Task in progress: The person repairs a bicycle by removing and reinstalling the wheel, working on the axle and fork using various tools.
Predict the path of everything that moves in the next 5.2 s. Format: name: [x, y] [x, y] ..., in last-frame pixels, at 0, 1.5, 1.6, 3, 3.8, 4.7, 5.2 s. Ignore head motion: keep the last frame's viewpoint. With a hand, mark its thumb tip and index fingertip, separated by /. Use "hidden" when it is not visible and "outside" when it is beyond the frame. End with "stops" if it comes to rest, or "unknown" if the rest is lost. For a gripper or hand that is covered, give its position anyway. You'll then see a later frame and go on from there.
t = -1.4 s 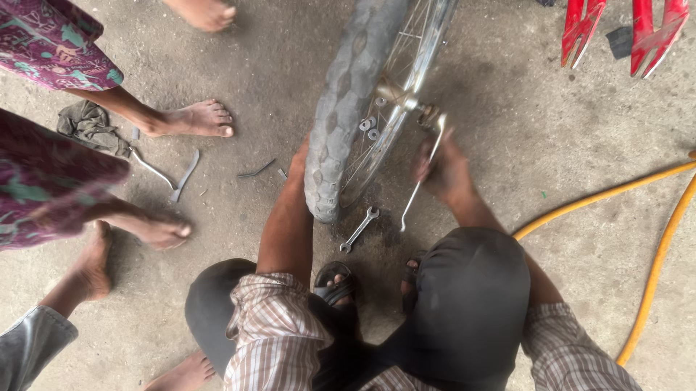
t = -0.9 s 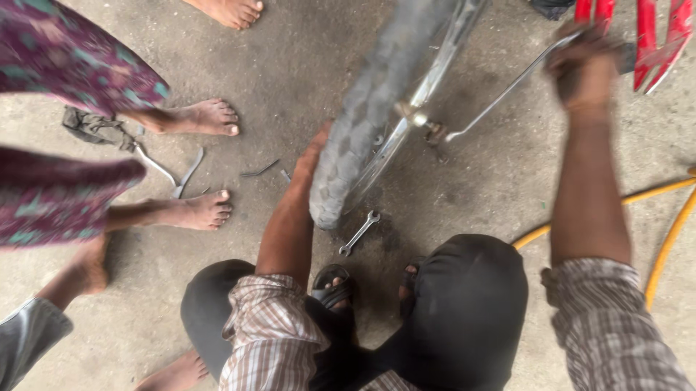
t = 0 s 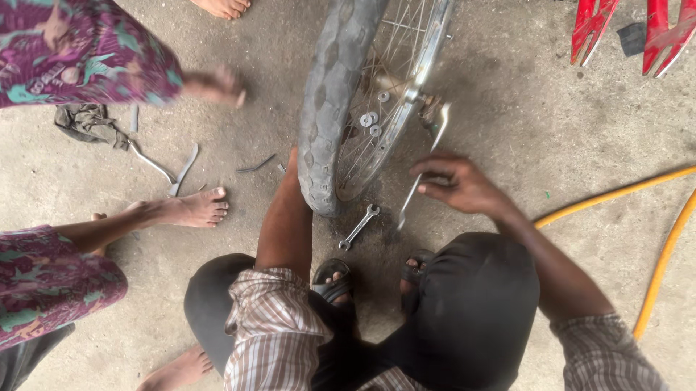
bicycle wheel with grey tire: [368, 87] [369, 86] [372, 88] [400, 98] [398, 101] [397, 104] [391, 97]
long silver ring spanner: [423, 168] [455, 206] stops
dark metal rod with bracket: [430, 112] [427, 121] [427, 123] [424, 203] stops
left hand: [337, 108]/[348, 103] [345, 110]/[353, 107] [346, 110]/[354, 107] [374, 125]/[365, 113] [363, 122]/[358, 110] [360, 122]/[358, 111] [364, 111]/[371, 104]
right hand: [420, 187]/[413, 173] [453, 109]/[455, 104] [451, 105]/[449, 111] [456, 110]/[449, 114] [457, 123]/[458, 113] [447, 121]/[448, 122] [449, 110]/[449, 109]

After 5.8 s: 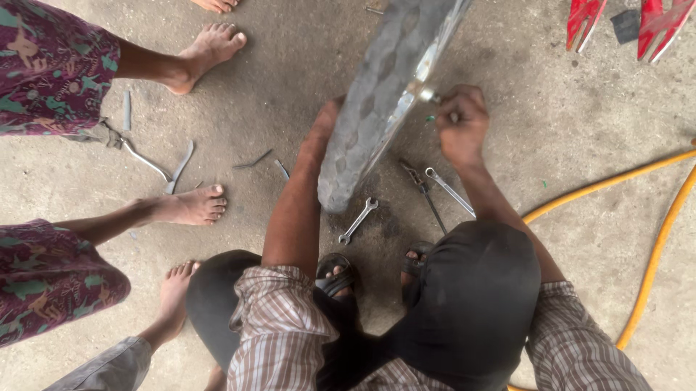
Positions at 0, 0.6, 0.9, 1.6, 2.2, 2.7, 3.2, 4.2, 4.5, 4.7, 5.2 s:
bicycle wheel with grey tire: [386, 87] [387, 83] [382, 81] [372, 77] [374, 79] [379, 83] [378, 84] [370, 92] [366, 82] [378, 90] [381, 88]
long silver ring spanner: [454, 194] [454, 194] [442, 182] [462, 147] [427, 151] [441, 117] [454, 94] [442, 127] [408, 167] [479, 58] [476, 121]
left hand: [359, 100]/[360, 95] [334, 98]/[350, 95] unknown
right hand: [445, 106]/[444, 106] [465, 121]/[467, 116] [441, 195]/[446, 190] [465, 132]/[457, 124] [432, 134]/[432, 112] [440, 117]/[436, 112] [446, 123]/[440, 116] [469, 90]/[437, 109] [446, 132]/[426, 121] [460, 124]/[453, 119] [457, 146]/[443, 130]

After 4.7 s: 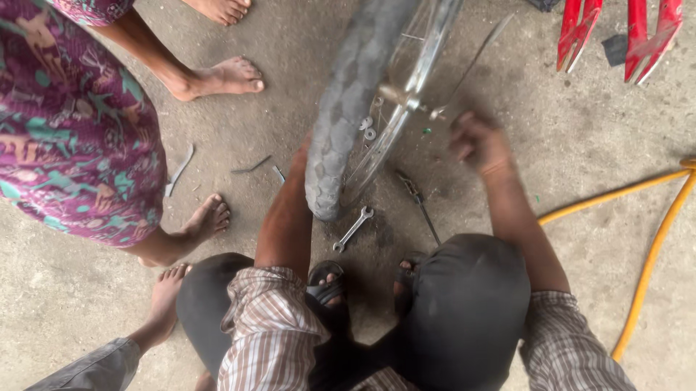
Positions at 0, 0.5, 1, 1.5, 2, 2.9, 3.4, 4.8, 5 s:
long silver ring spanner: [474, 63] [469, 123] [414, 164] [459, 96] [482, 43] [494, 63] [467, 104] [482, 69] [423, 193]
left hand: [338, 81]/[357, 76] [340, 73]/[359, 67] [336, 71]/[356, 65] [341, 69]/[360, 64] [341, 66]/[360, 61] [336, 67]/[355, 63] [340, 64]/[359, 59] [343, 71]/[361, 67] [343, 70]/[360, 66]
right hand: [456, 128]/[449, 124] [453, 149]/[439, 134] [438, 162]/[432, 129] [441, 139]/[439, 128] [448, 129]/[443, 124] [489, 100]/[480, 65] [461, 111]/[445, 112] [483, 96]/[470, 80] [459, 172]/[439, 163]

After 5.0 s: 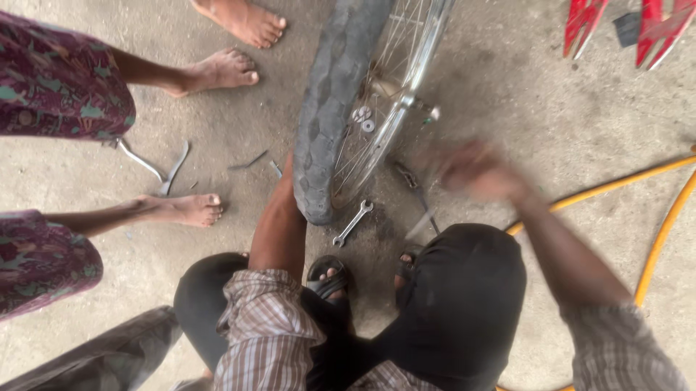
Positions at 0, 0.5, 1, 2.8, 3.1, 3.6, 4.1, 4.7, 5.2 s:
bicycle wheel with grey tire: [365, 91] [369, 95] [352, 100] [358, 95] [347, 90] [353, 81] [362, 93] [364, 90] [360, 83]
long silver ring spanner: [426, 190] [420, 152] [467, 88] [469, 94] [415, 150] [410, 155] [415, 172] [425, 155] [416, 164]
left hand: [343, 66]/[361, 61] [348, 65]/[365, 59] [339, 59]/[358, 53] [341, 88]/[356, 85] [348, 90]/[363, 86] [331, 92]/[346, 91] [351, 80]/[367, 80] [354, 78]/[369, 77] [358, 73]/[373, 72]
right hand: [463, 169]/[442, 160] [444, 144]/[424, 139] [474, 127]/[466, 104] [490, 85]/[457, 85] [408, 175]/[396, 173] [414, 183]/[409, 180] [429, 196]/[410, 194] [420, 179]/[412, 173] [424, 186]/[409, 180]

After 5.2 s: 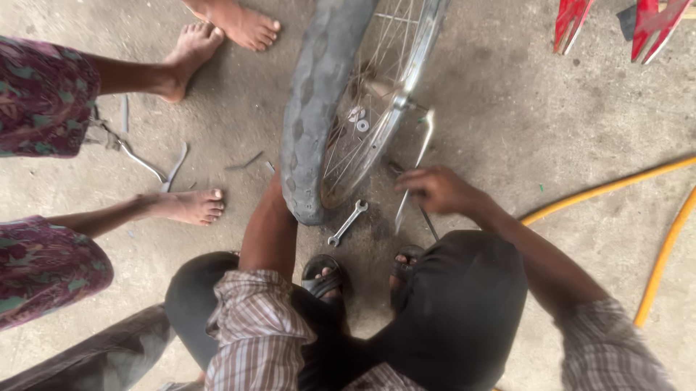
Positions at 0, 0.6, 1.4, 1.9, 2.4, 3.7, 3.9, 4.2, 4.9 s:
bicycle wheel with grey tire: [357, 91] [358, 98] [363, 94] [359, 95] [368, 98] [379, 104] [375, 101] [386, 107] [389, 110]
long silver ring spanner: [415, 169] [426, 159] [494, 65] [484, 94] [425, 134] [405, 158] [425, 134] [448, 128] [443, 145]
left hand: [354, 82]/[369, 80] [352, 84]/[367, 80] [358, 90]/[372, 86] [354, 97]/[367, 91] [345, 111]/[355, 104] [355, 114]/[363, 107] [352, 117]/[360, 110] [360, 112]/[369, 105] [354, 123]/[364, 117]
right hand: [424, 191]/[408, 185] [425, 176]/[415, 176] [495, 93]/[483, 94] [503, 100]/[494, 107] [466, 80]/[452, 84] [453, 114]/[450, 124] [451, 120]/[454, 126] [452, 131]/[454, 135] [430, 151]/[434, 131]

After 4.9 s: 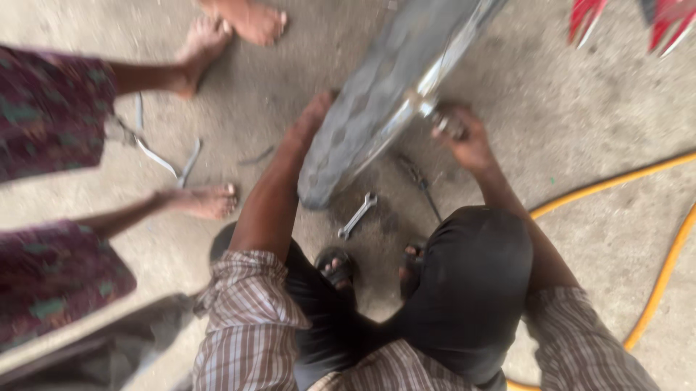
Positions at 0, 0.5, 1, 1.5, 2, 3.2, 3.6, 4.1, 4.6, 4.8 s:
bicycle wheel with grey tire: [391, 91] [391, 72] [393, 84] [402, 85] [384, 65] [380, 72] [386, 74] [384, 69] [472, 89] [471, 101]
long silver ring spanner: [448, 128] [444, 151] [440, 156] [480, 135] [492, 85] [457, 149] [442, 166] stops
yellow-handled pliers: hidden hidden hidden hidden hidden hidden hidden hidden [264, 139] [268, 153]
left hand: [355, 105]/[365, 99] [335, 73]/[347, 75] [344, 79]/[350, 82] [361, 97]/[362, 96] [352, 76]/[363, 70] [342, 90]/[352, 80] [346, 89]/[356, 76] [349, 96]/[359, 80] [328, 109]/[325, 91] [381, 86]/[384, 63]
right hand: [434, 135]/[439, 113] [473, 117]/[450, 137] [471, 121]/[450, 140] [465, 126]/[449, 124] [464, 113]/[459, 114] [476, 124]/[473, 123] [439, 96]/[445, 87] [450, 103]/[460, 95] [486, 109]/[486, 99] [482, 115]/[482, 105]

